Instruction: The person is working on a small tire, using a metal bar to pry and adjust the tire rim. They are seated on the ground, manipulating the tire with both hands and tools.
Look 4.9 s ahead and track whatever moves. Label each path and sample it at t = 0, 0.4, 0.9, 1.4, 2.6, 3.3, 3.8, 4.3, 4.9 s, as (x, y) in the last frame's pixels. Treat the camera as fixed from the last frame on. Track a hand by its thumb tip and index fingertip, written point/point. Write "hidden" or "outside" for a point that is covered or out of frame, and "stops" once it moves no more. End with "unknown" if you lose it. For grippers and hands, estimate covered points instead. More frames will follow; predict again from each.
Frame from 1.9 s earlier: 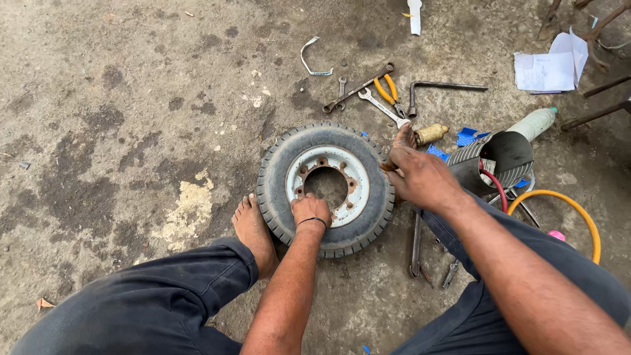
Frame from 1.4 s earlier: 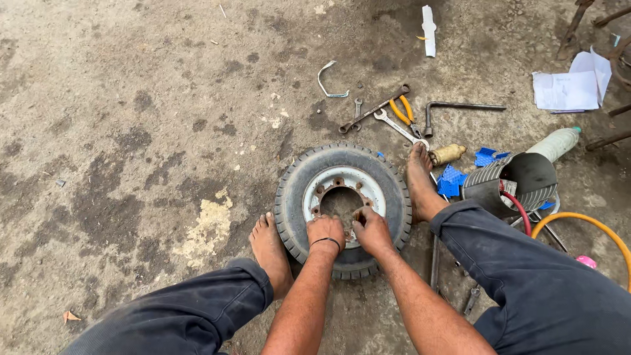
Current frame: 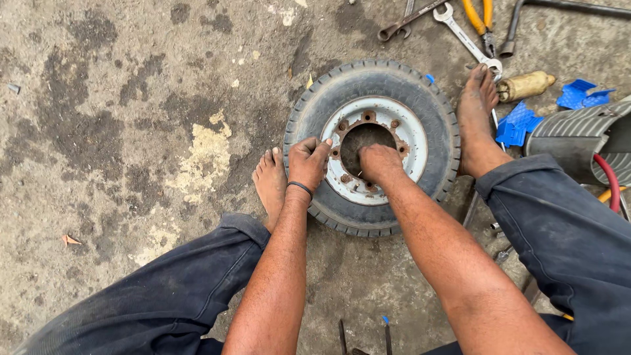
thin metal pin: (360, 174) (362, 171) (364, 168) (367, 164) (358, 161) hidden hidden hidden hidden
left hand: (335, 133)/(326, 154) (336, 132)/(324, 155) (337, 134)/(328, 157) (347, 132)/(340, 151) (368, 170)/(361, 167) (366, 165)/(359, 165) (373, 161)/(362, 166) (366, 170)/(362, 162) (366, 166)/(366, 163)
right hand: (369, 169)/(365, 158) (353, 170)/(365, 159) (357, 168)/(366, 160) (368, 164)/(374, 160) (359, 165)/(364, 164) (355, 169)/(357, 165) (356, 174)/(360, 165) stops

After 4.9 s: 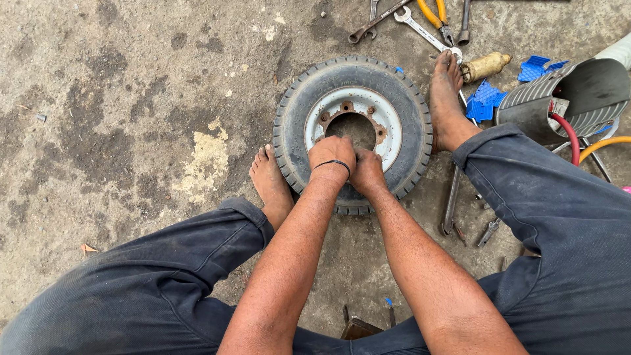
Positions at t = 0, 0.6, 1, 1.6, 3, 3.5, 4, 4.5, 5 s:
left hand: (346, 148)/(346, 147) (347, 150)/(344, 146) (356, 147)/(344, 143) (343, 153)/(347, 148) (341, 157)/(345, 152) (339, 162)/(347, 153) (337, 161)/(343, 153) (338, 163)/(345, 153) (343, 163)/(345, 158)
right hand: (342, 163)/(348, 159) (345, 166)/(348, 160) (347, 165)/(345, 159) (338, 148)/(351, 158) (343, 154)/(354, 153) stops

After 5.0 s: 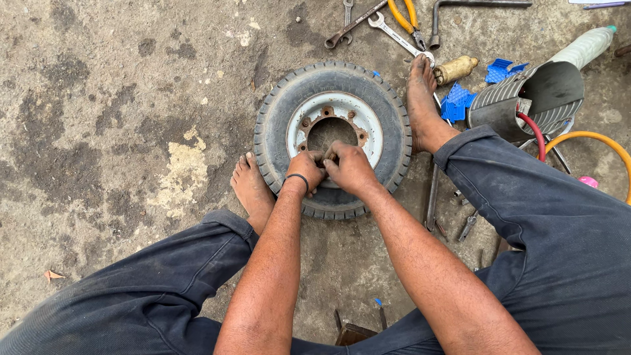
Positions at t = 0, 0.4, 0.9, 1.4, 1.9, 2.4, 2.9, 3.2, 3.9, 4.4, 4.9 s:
small T-handle wrench: hidden hidden hidden hidden hidden (494, 182) (487, 189) (477, 197) (486, 237) (495, 279) hidden
left hand: (330, 169)/(331, 163) (334, 170)/(329, 168) (330, 154)/(324, 156) (388, 129)/(376, 127) (354, 118)/(352, 119) (321, 159)/(320, 158) (314, 172)/(312, 170) (317, 171)/(315, 169) (334, 168)/(328, 166) (325, 180)/(323, 175) (324, 173)/(321, 167)
right hand: (328, 162)/(332, 158) (350, 138)/(354, 140) (342, 149)/(345, 153) (376, 122)/(361, 117) outside (460, 234)/(461, 231) (461, 224)/(461, 222) (462, 230)/(468, 231) (402, 59)/(412, 40) (416, 48)/(426, 47) (402, 51)/(409, 36)

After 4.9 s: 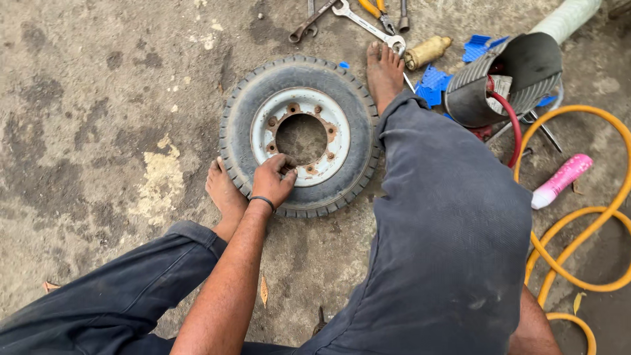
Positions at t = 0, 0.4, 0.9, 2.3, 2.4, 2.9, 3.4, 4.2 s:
large T-handle socket wrench: (534, 118) (568, 110) (571, 179) (394, 106) (370, 116) (379, 101) (395, 81) (342, 111)
red pump hose: (516, 123) (516, 123) (568, 120) (530, 18) stops
left hand: (294, 170)/(292, 163) (297, 172)/(295, 167) (298, 173)/(294, 169) (309, 156)/(310, 138) (310, 159)/(315, 131) (327, 165)/(336, 143) (326, 169)/(336, 146) (224, 57)/(228, 58)
right hand: (361, 36)/(370, 18) (367, 35)/(388, 27) (568, 191)/(546, 207) (342, 138)/(348, 138) (335, 142)/(332, 148) (337, 108)/(338, 125) (359, 102)/(371, 92) (322, 137)/(332, 111)

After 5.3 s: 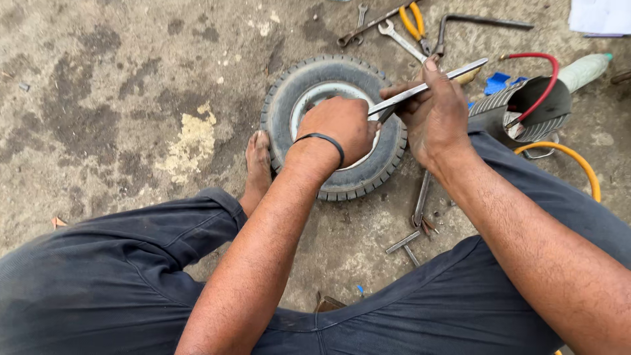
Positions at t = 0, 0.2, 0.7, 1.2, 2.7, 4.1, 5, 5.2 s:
large T-handle socket wrench: (404, 96) (397, 97) (387, 114) (385, 94) (392, 117) (380, 99) (391, 132) (381, 110)
left hand: (378, 124)/(357, 126) (372, 99)/(349, 102) (401, 72)/(386, 67) (367, 109)/(345, 111) (430, 157)/(426, 150) (346, 161)/(336, 167) (421, 80)/(407, 71) (391, 58)/(371, 65)
right hand: (431, 68)/(416, 74) (393, 69)/(397, 69) (376, 160)/(385, 112) (434, 67)/(426, 31) (375, 119)/(384, 56) (422, 76)/outside (373, 144)/(379, 121) (390, 158)/(393, 123)

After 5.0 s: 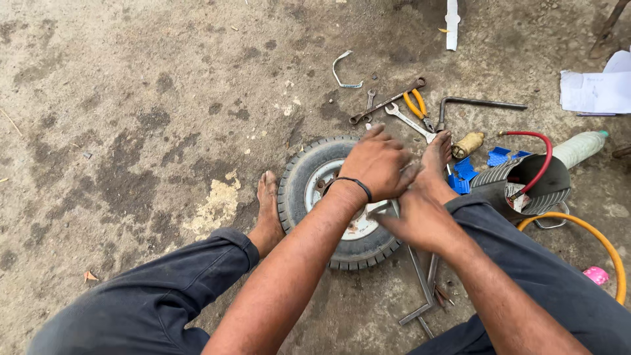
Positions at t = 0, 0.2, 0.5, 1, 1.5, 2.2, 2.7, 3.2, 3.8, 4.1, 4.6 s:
large T-handle socket wrench: (396, 207) (387, 188) (387, 185) (390, 172) (363, 194) (391, 188) (382, 189) (376, 191) (388, 176) (378, 199) (371, 184)
left hand: (420, 166)/(408, 157) (394, 145)/(377, 149) (371, 205)/(359, 195) (379, 197)/(361, 174) (383, 138)/(369, 141) (367, 238)/(355, 226) (370, 152)/(358, 154) (346, 213)/(338, 211) (372, 230)/(372, 229) (378, 213)/(364, 218) (343, 160)/(326, 170)
right hand: (381, 217)/(386, 195) (397, 232)/(398, 199) (432, 147)/(432, 115) (383, 166)/(388, 161) (360, 229)/(373, 177) (388, 180)/(422, 160) (376, 213)/(384, 173) (381, 160)/(403, 120) (379, 157)/(433, 113) (358, 217)/(332, 169) (362, 179)/(375, 169)

